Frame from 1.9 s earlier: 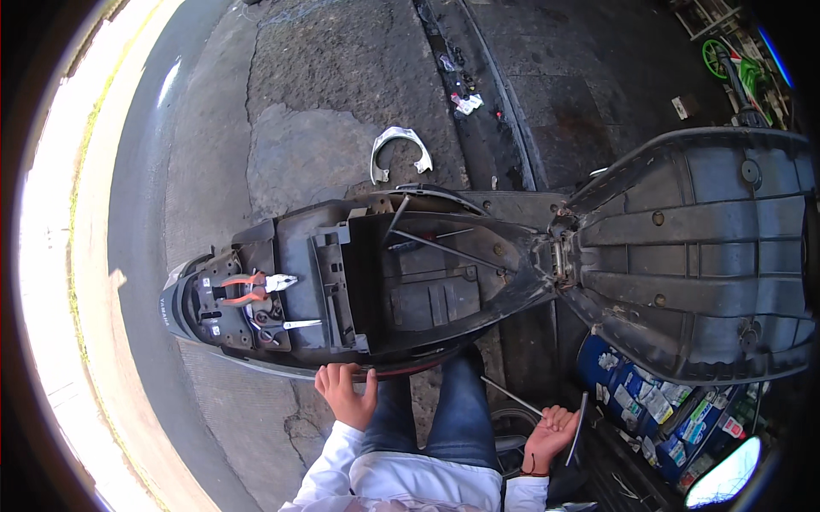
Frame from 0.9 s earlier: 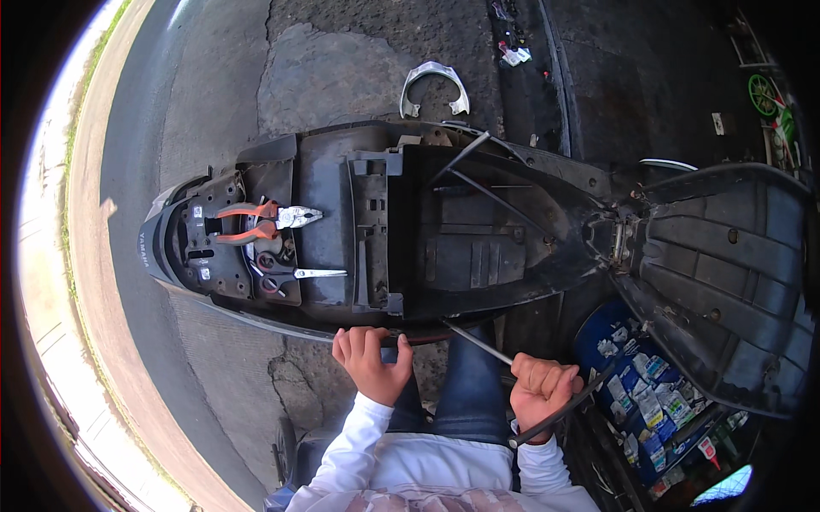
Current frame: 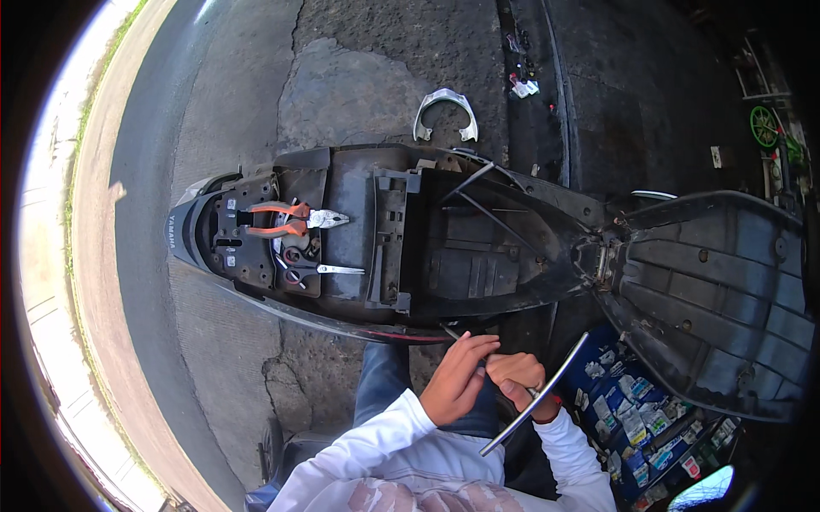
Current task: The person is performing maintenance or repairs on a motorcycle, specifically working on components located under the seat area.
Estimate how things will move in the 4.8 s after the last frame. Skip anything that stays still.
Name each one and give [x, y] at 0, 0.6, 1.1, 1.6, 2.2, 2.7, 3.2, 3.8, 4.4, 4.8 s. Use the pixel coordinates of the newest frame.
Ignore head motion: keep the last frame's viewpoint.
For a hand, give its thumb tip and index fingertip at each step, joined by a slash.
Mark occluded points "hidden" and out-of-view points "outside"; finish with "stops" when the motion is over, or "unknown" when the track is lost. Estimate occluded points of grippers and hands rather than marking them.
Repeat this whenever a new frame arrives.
T-handle socket wrench with dark shaft: [497, 366] [517, 372] [531, 377] [533, 382] [529, 365] [511, 372] [522, 366] [518, 351] [519, 347] [523, 346]
left hand: [490, 379]/[500, 343] [583, 311]/[566, 316] [592, 289]/[580, 295] [583, 294]/[581, 315] [548, 279]/[550, 305] [531, 397]/[532, 348] [520, 365]/[526, 356] [521, 347]/[516, 344] [523, 344]/[518, 340] [520, 341]/[514, 336]
right hand: [503, 384]/[514, 389] [477, 361]/[480, 370] [534, 360]/[524, 367] [549, 352]/[526, 379] [533, 350]/[521, 375] [536, 381]/[544, 373] [529, 381]/[532, 359] [533, 384]/[542, 337] [554, 354]/[563, 325] [557, 364]/[559, 346]

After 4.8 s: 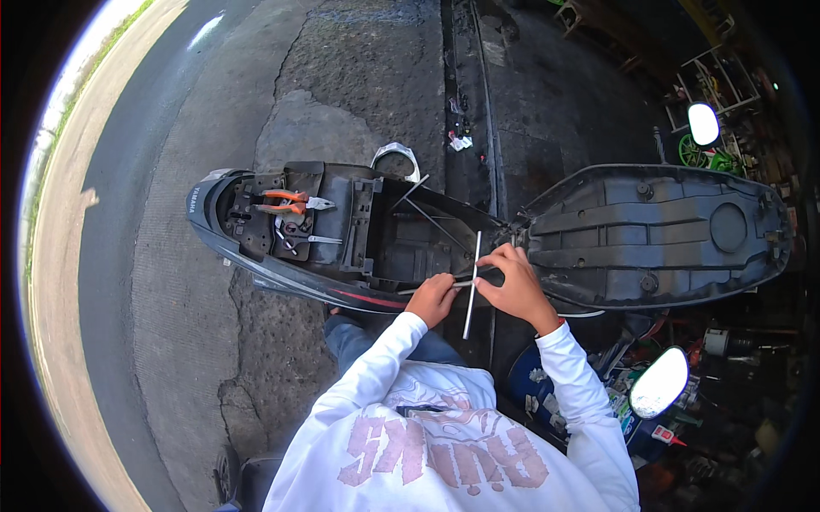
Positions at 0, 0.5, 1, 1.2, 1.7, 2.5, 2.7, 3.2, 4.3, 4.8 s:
T-handle socket wrench with dark shaft: [456, 285] [452, 288] [449, 276] [442, 284] [438, 286] [446, 302] [445, 305] [436, 311] [449, 306] [452, 296]
left hand: [454, 290]/[449, 287] [443, 293]/[442, 290] [443, 288]/[439, 286] [433, 289]/[422, 291] [433, 286]/[425, 291] [441, 297]/[431, 303] [438, 299]/[429, 306] [448, 310]/[435, 318] [454, 293]/[444, 308] [453, 286]/[440, 300]
right hand: [481, 285]/[480, 275] [467, 284]/[466, 275] [456, 275]/[459, 288] [459, 273]/[460, 285] [461, 274]/[460, 277] [468, 290]/[471, 299] [466, 296]/[470, 303] [451, 316]/[453, 315] [468, 310]/[477, 299] [476, 297]/[480, 294]

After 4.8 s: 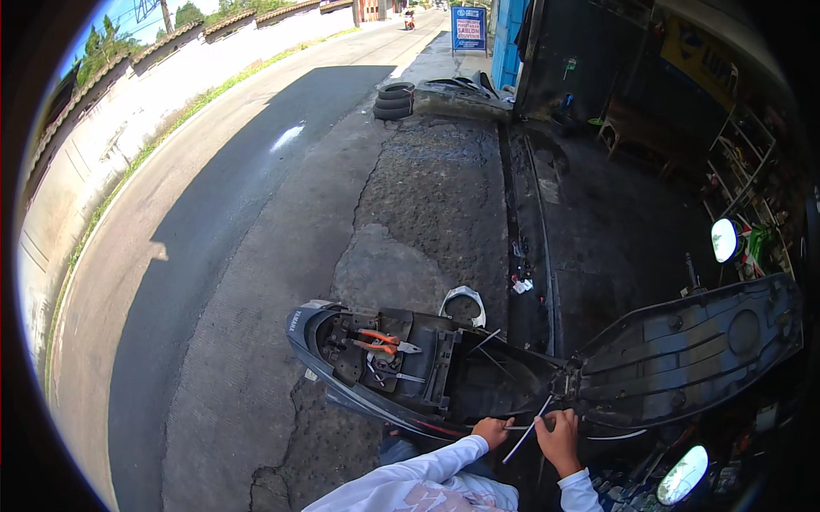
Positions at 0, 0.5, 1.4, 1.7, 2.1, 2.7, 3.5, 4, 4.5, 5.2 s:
T-handle socket wrench with dark shaft: [512, 428] [511, 433] [514, 426] [513, 434] [516, 434] [510, 436] [442, 434] [385, 414] [424, 427] [428, 417]
left hand: [513, 419]/[501, 430] [518, 428]/[511, 432] [519, 418]/[513, 430] [521, 425]/[512, 436] [524, 422]/[515, 435] [516, 419]/[509, 430] [457, 412]/[458, 430] [394, 402]/[406, 418] [431, 427]/[430, 421] [436, 423]/[436, 415]
right hand: [533, 428]/[537, 425] [528, 441]/[517, 441] [522, 415]/[531, 426] [526, 425]/[535, 435] [526, 436]/[537, 427] [476, 437]/[478, 428] [475, 433]/[473, 428] [472, 432]/[466, 425] [468, 431]/[460, 424] [466, 420]/[461, 419]

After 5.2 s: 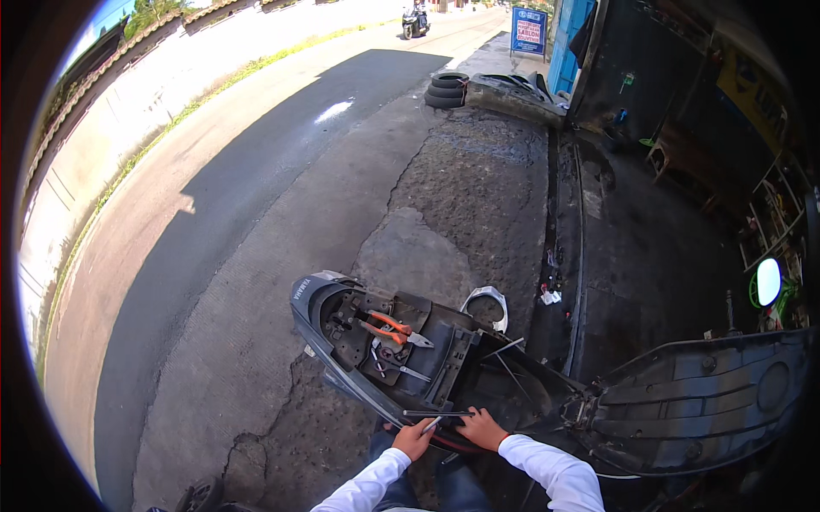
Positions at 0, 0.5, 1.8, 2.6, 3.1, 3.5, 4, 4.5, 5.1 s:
left hand: [433, 428]/[435, 419] [434, 425]/[435, 416] [439, 433]/[448, 416] [430, 433]/[442, 417] [423, 432]/[434, 414] [423, 431]/[433, 414] [416, 432]/[427, 415] [409, 434]/[418, 416] [403, 430]/[414, 412]
right hand: [465, 429]/[460, 427] [464, 429]/[459, 428] [401, 353]/[405, 349] [469, 425]/[473, 420] [466, 426]/[467, 425] [463, 425]/[465, 425] [509, 433]/[511, 422] [504, 437]/[503, 435] [520, 444]/[527, 430]

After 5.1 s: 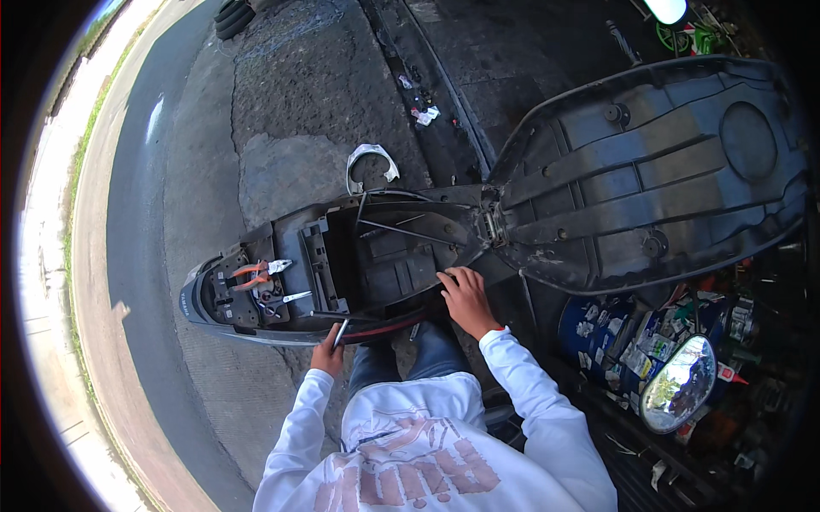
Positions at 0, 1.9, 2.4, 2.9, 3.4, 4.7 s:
T-handle socket wrench with dark shaft: [340, 332] [304, 301] [323, 326] [331, 340] [343, 388] [352, 413]
long silver T-handle socket wrench: [400, 230] [400, 230] [400, 230] [400, 230] [394, 238] [394, 265]
left hand: [339, 344]/[336, 323] [305, 325]/[308, 313] [324, 340]/[320, 318] [341, 351]/[333, 321] [349, 399]/[342, 387] [359, 426]/[360, 418]
right hand: [446, 295]/[442, 278] [363, 284]/[360, 290] [413, 308]/[411, 310] [442, 247]/[444, 242] [448, 256]/[445, 249] [455, 247]/[460, 240]

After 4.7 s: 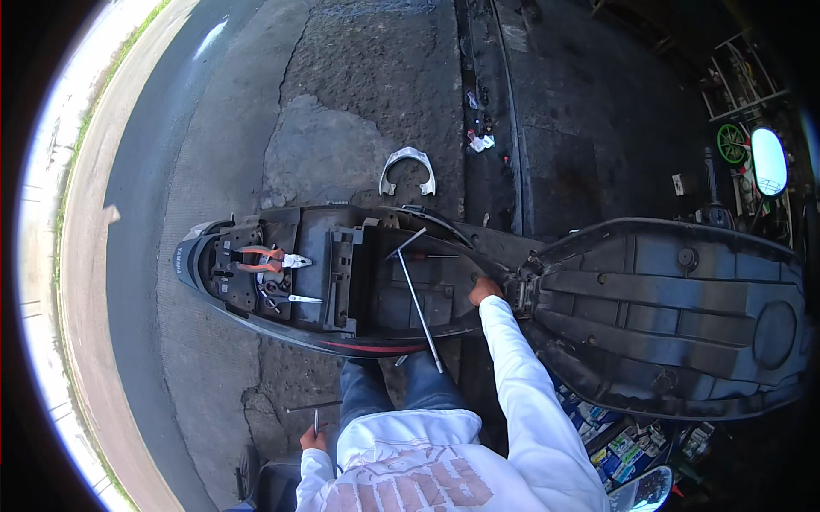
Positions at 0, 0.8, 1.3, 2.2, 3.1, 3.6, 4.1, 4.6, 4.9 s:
T-handle socket wrench with dark shaft: [316, 415] [290, 423] [291, 419] [293, 411] [517, 361] [512, 339] [513, 329] [522, 306] [523, 295]
left hand: [319, 430]/[322, 422] [299, 439]/[302, 435] [304, 439]/[307, 437] [297, 424]/[301, 425] [511, 372]/[525, 359] [510, 327]/[493, 323] [513, 317]/[493, 313] [523, 274]/[520, 275] [535, 250]/[517, 275]
right hand: [472, 292]/[479, 286] [440, 314]/[444, 315] [456, 336]/[459, 331] [417, 372]/[420, 359] [530, 369]/[514, 386] [517, 343]/[508, 355] [521, 325]/[514, 342] [507, 309]/[505, 319] [491, 309]/[498, 309]

